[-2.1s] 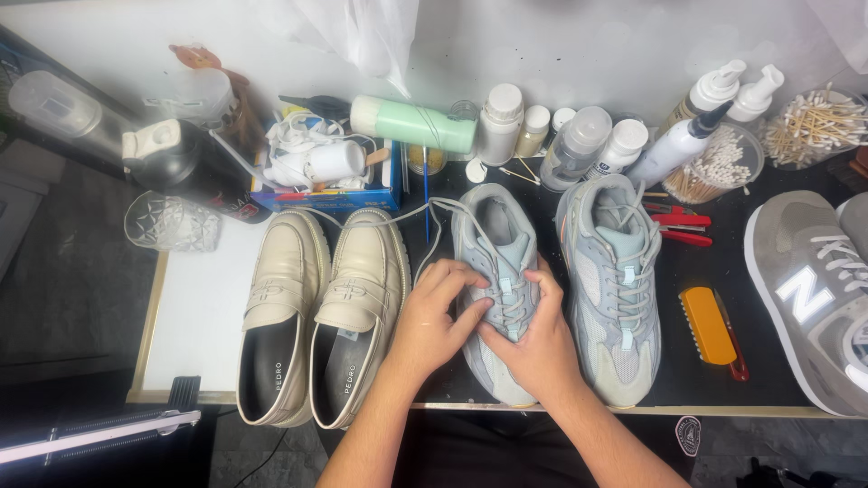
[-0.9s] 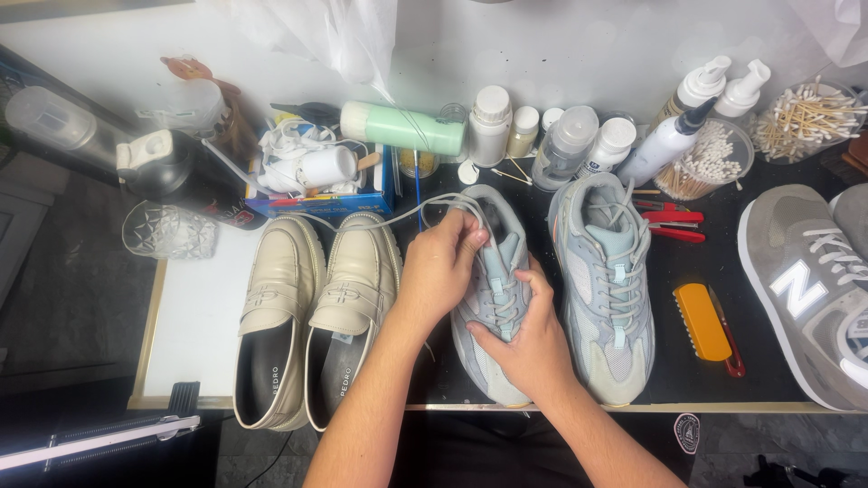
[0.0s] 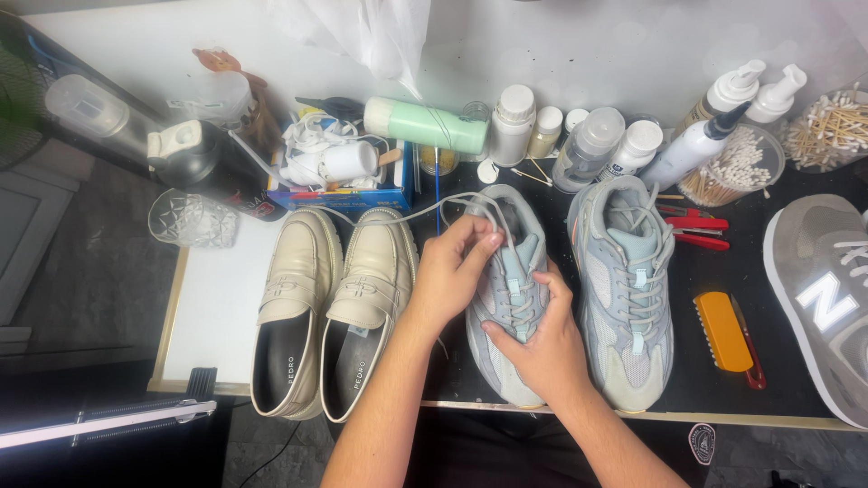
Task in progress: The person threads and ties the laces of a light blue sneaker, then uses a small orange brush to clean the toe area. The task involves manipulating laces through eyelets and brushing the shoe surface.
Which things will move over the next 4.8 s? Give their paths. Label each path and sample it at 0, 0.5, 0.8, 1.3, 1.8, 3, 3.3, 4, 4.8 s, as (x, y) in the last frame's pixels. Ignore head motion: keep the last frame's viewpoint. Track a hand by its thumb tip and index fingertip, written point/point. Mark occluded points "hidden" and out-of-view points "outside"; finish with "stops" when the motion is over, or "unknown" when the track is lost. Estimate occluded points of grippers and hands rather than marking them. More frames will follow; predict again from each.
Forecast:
grey shoelace: (505, 252) (514, 276) (515, 283) (522, 279) (516, 273) (514, 268) (512, 266) (513, 267) (495, 262)
left hand: (498, 236)/(495, 235) (503, 305)/(502, 287) (503, 302)/(501, 291) (528, 254)/(516, 245) (527, 230)/(510, 241) (526, 238)/(507, 253) (525, 238)/(510, 251) (528, 238)/(510, 253) (490, 242)/(487, 225)
right hand: (485, 326)/(538, 274) (493, 323)/(541, 274) (492, 326)/(542, 275) (484, 343)/(539, 272) (485, 347)/(539, 268) (487, 347)/(552, 268) (486, 348)/(554, 267) (486, 346)/(556, 265) (528, 313)/(544, 279)

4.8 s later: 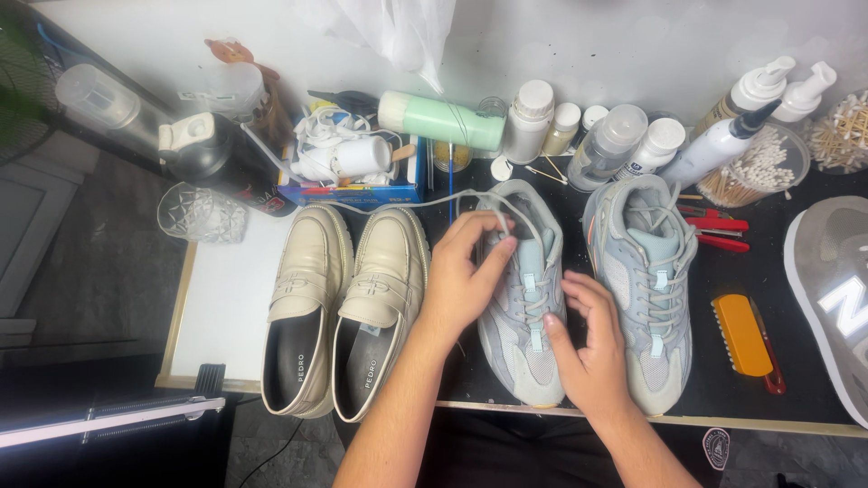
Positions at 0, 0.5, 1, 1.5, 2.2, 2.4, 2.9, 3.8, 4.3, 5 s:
grey shoelace: (515, 264) (534, 285) (544, 289) (543, 290) (545, 290) (543, 290) (536, 271) (533, 280) stops
left hand: (511, 244)/(507, 226) (540, 255)/(540, 224) (548, 255)/(547, 227) (546, 249)/(540, 219) (548, 235)/(550, 222) (541, 227)/(543, 217) (535, 217)/(538, 203) (545, 243)/(547, 209) (550, 248)/(536, 238) (547, 244)/(541, 238)
right hand: (548, 316)/(565, 281) (541, 298)/(544, 281) (558, 304)/(563, 287) (560, 292)/(550, 283) (571, 292)/(553, 281) (564, 289)/(555, 283) (552, 269)/(539, 242) (500, 347)/(574, 267) stops

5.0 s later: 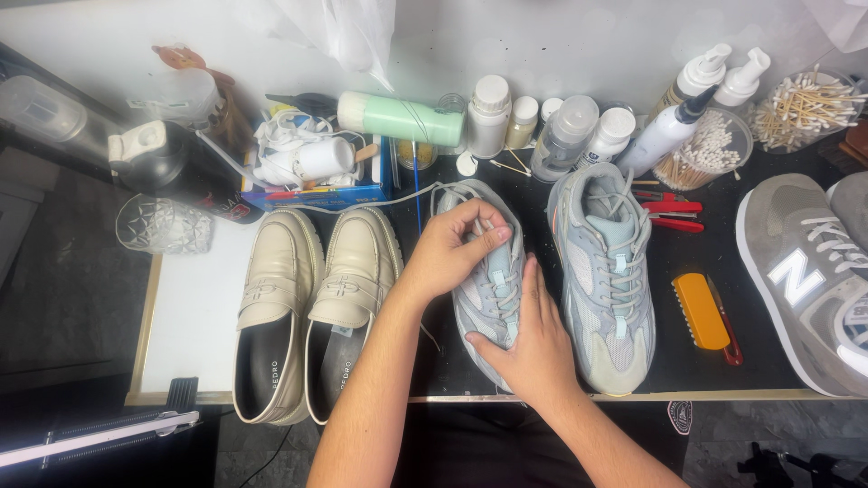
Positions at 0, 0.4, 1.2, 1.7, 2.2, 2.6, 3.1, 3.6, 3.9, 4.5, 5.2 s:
left hand: (508, 236)/(503, 231) (485, 226)/(482, 209) (479, 292)/(482, 277) (480, 292)/(483, 281) (488, 305)/(484, 288) (492, 292)/(491, 283) (489, 295)/(494, 281) (486, 293)/(487, 281) (500, 292)/(484, 283) (482, 305)/(475, 285) (492, 287)/(473, 294)

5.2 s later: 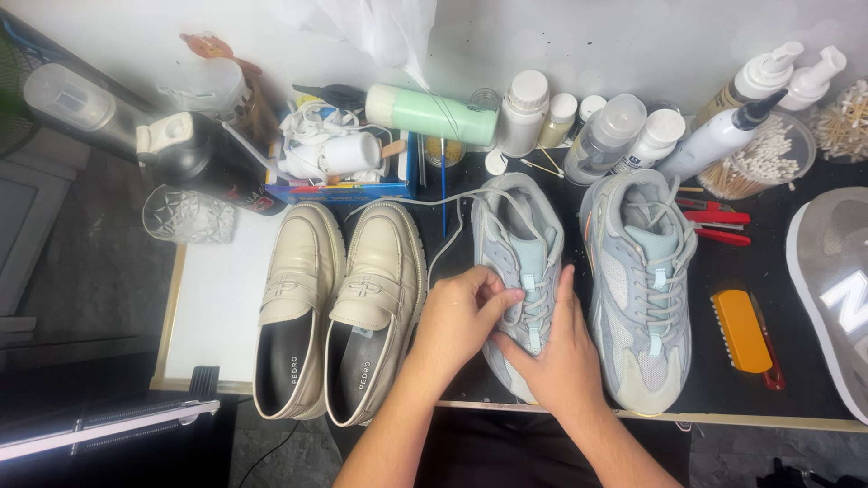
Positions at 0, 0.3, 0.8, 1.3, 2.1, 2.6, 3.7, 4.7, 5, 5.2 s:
grey shoelace: (522, 291) (517, 299) (512, 306) (508, 309) (518, 300) (528, 291) (529, 295) (540, 294) (547, 298) (548, 302)
left hand: (518, 295)/(498, 300) (504, 343)/(487, 351) (503, 411)/(491, 406) (498, 334)/(495, 338) (507, 309)/(497, 290) (506, 280)/(507, 251) (507, 280)/(500, 256) (519, 273)/(511, 252) stops
right hand: (495, 340)/(576, 265) (492, 341)/(576, 266) (494, 339)/(575, 266) (493, 341)/(574, 265) (503, 335)/(570, 266) (552, 290)/(538, 279) (547, 299)/(550, 291) (556, 285)/(569, 293) (561, 349)/(593, 361) (562, 299)/(577, 298)

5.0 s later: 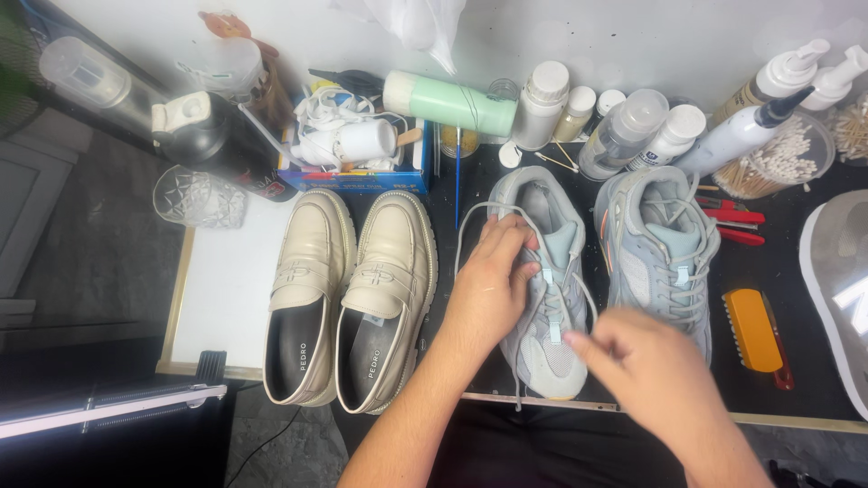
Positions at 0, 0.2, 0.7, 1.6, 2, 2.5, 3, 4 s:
light blue sneaker: (542, 281) (548, 284) (542, 279) (558, 281) (560, 280) (559, 277) (545, 277) (550, 271)
grey shoelace: (560, 291) (562, 294) (559, 293) (582, 294) (572, 300) (577, 308) (552, 299) (553, 300)
left hand: (534, 267)/(530, 245) (539, 269)/(532, 245) (531, 266)/(529, 243) (539, 263)/(537, 241) (545, 265)/(547, 245) (555, 244)/(549, 234) (548, 249)/(547, 233) (533, 288)/(523, 285)
right hand: (574, 342)/(606, 354) (577, 291)/(592, 291) (564, 376)/(576, 374) (636, 397)/(646, 406) (593, 428)/(605, 427) (617, 376)/(617, 379) (562, 334)/(588, 287) (577, 323)/(578, 307)

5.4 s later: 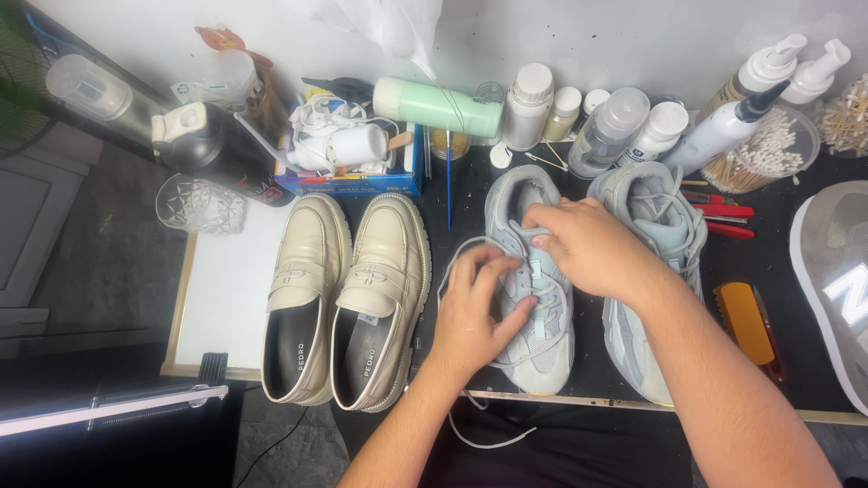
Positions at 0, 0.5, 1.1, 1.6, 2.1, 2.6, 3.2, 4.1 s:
light blue sneaker: (532, 278) (531, 282) (521, 271) (516, 276) (519, 277) (520, 276) (514, 277) (513, 280)
grey shoelace: (529, 301) (536, 301) (517, 296) (515, 304) (519, 302) (524, 301) (512, 302) (453, 304)
left hand: (531, 304)/(519, 265) (532, 292)/(517, 272) (515, 283)/(513, 267) (514, 294)/(510, 280) (512, 296)/(511, 287) (532, 300)/(508, 285) (505, 294)/(500, 295) (308, 384)/(296, 325)
right hand: (541, 244)/(529, 229) (551, 247)/(544, 238) (551, 246)/(544, 232) (545, 243)/(537, 232) (529, 240)/(523, 233) (522, 241)/(523, 228) stops

